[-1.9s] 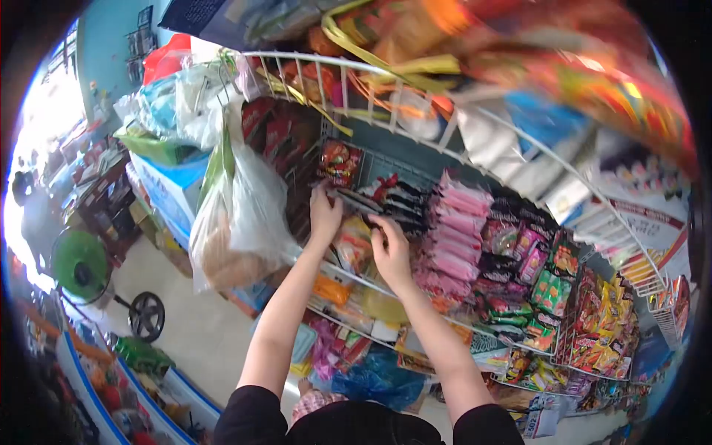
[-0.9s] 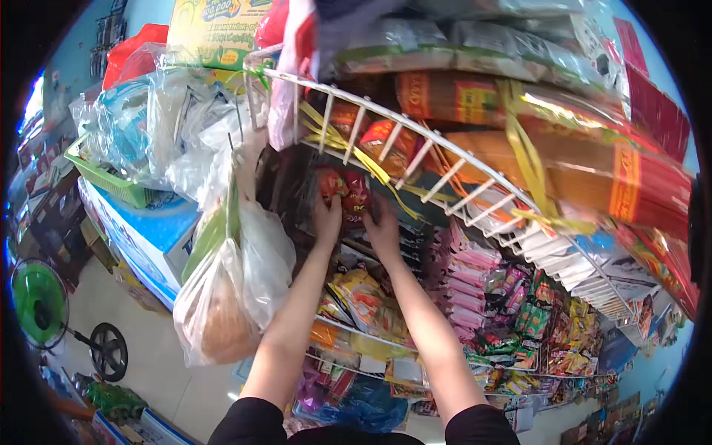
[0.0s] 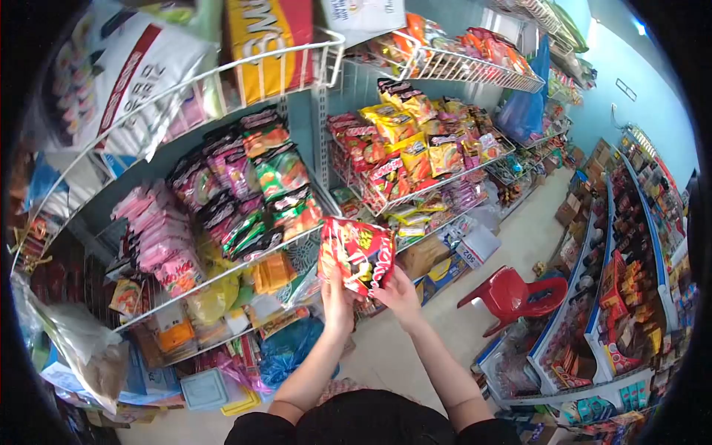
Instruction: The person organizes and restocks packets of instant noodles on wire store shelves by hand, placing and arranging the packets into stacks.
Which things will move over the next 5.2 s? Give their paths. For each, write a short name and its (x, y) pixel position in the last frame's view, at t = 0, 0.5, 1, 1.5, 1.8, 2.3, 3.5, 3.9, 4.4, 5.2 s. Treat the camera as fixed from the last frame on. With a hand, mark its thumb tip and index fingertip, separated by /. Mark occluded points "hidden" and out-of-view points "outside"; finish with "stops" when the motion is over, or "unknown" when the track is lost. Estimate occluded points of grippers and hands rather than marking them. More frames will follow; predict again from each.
red Kokomi noodle packet: (357, 256) (412, 206) (383, 130) (353, 104) (354, 105) (355, 107) (355, 107) hidden hidden hidden
red Kokomi noodle packet: (388, 181) (388, 181) (388, 181) (388, 181) (388, 181) (388, 181) (395, 176) (360, 103) (351, 117) (349, 114)
left hand: (330, 269)/(340, 260) (402, 217)/(388, 189) (374, 136)/(362, 131) (334, 103)/(326, 97) (328, 118)/(324, 111) (374, 173)/(362, 165) (394, 191)/(377, 178) (365, 115)/(349, 95) (352, 117)/(344, 108) (401, 203)/(394, 193)
right hand: (372, 291)/(376, 261) (426, 222)/(424, 205) (412, 120)/(413, 112) (360, 95)/(362, 94) (358, 100)/(359, 96) (414, 160)/(408, 153) (417, 179)/(415, 162) (382, 105)/(383, 96) (366, 121)/(364, 112) (403, 202)/(398, 196)

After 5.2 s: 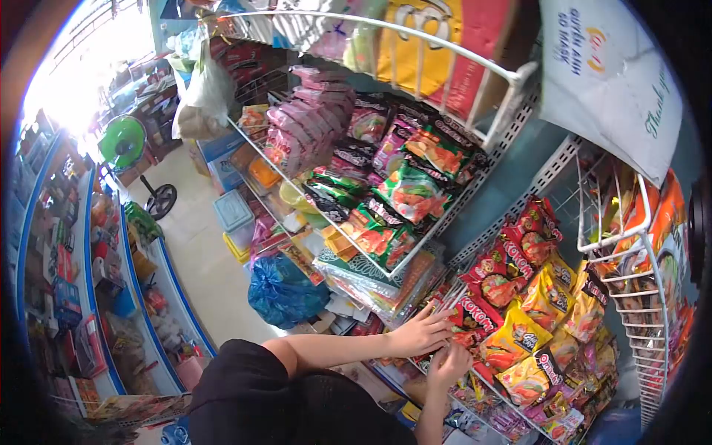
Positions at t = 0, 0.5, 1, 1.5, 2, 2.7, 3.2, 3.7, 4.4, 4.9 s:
yellow and black Omachi noodle packet: (532, 378) (532, 378) (532, 378) (532, 378) (532, 378) (530, 378) (448, 316) (292, 195) (346, 130) (351, 146)
left hand: (440, 346)/(452, 333) (419, 341)/(447, 336) (421, 338)/(446, 334) (418, 343)/(448, 336) (428, 348)/(447, 335) (502, 396)/(515, 361) (422, 310)/(422, 285) (277, 203)/(272, 180) (329, 136)/(329, 123) (332, 146)/(332, 138)
right hand: (445, 349)/(452, 340) (447, 347)/(455, 345) (444, 347)/(454, 342) (445, 354)/(455, 344) (454, 365)/(466, 348) (511, 408)/(535, 400) (436, 349)/(469, 342) (288, 231)/(300, 209) (346, 149)/(359, 141) (347, 170)/(360, 158)

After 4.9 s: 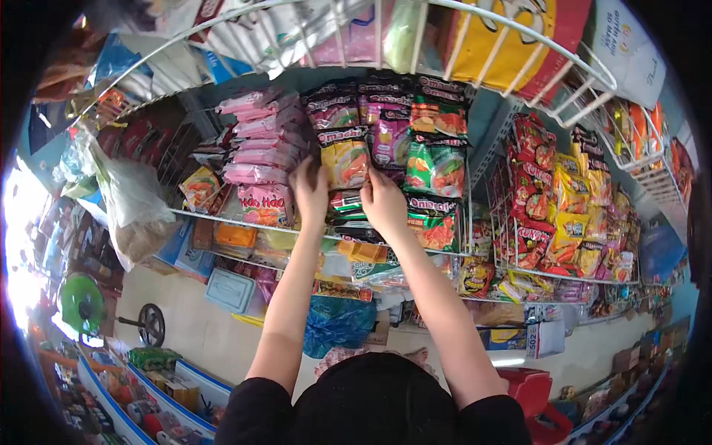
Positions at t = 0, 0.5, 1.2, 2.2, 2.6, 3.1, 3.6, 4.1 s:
yellow and black Omachi noodle packet: (595, 224) (595, 224) (595, 224) (607, 269) (539, 253) (359, 150) (411, 162) (454, 168)
yellow and black Omachi noodle packet: (597, 181) (597, 181) (597, 181) (597, 181) (597, 181) (597, 181) (597, 181) (597, 200)
left hand: (324, 168)/(313, 159) (327, 168)/(319, 156) (593, 249)/(587, 229) (598, 287)/(595, 270) (526, 278)/(513, 255) (341, 171)/(328, 162) (404, 183)/(397, 160) (596, 208)/(596, 188)
right hand: (366, 185)/(369, 165) (469, 269)/(473, 249) (605, 248)/(613, 240) (612, 295)/(616, 291) (549, 288)/(560, 272) (382, 194)/(389, 162) (520, 226)/(529, 205) (609, 216)/(615, 209)

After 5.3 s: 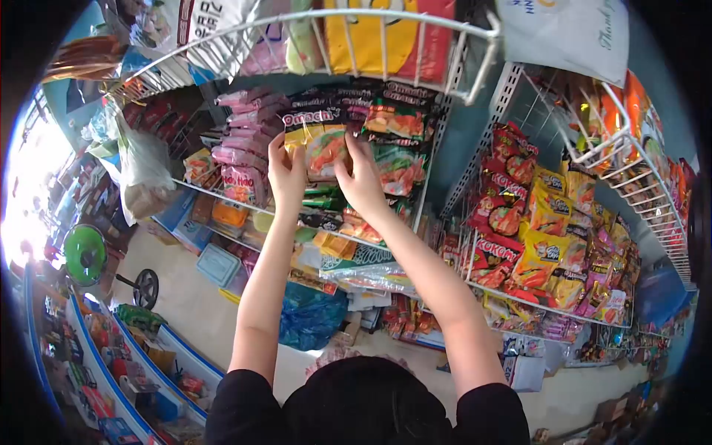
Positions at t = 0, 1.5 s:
yellow and black Omachi noodle packet: (316, 142) (335, 158)
left hand: (301, 147)/(290, 134) (377, 353)/(373, 346)
right hand: (337, 162)/(349, 134) (469, 339)/(472, 324)

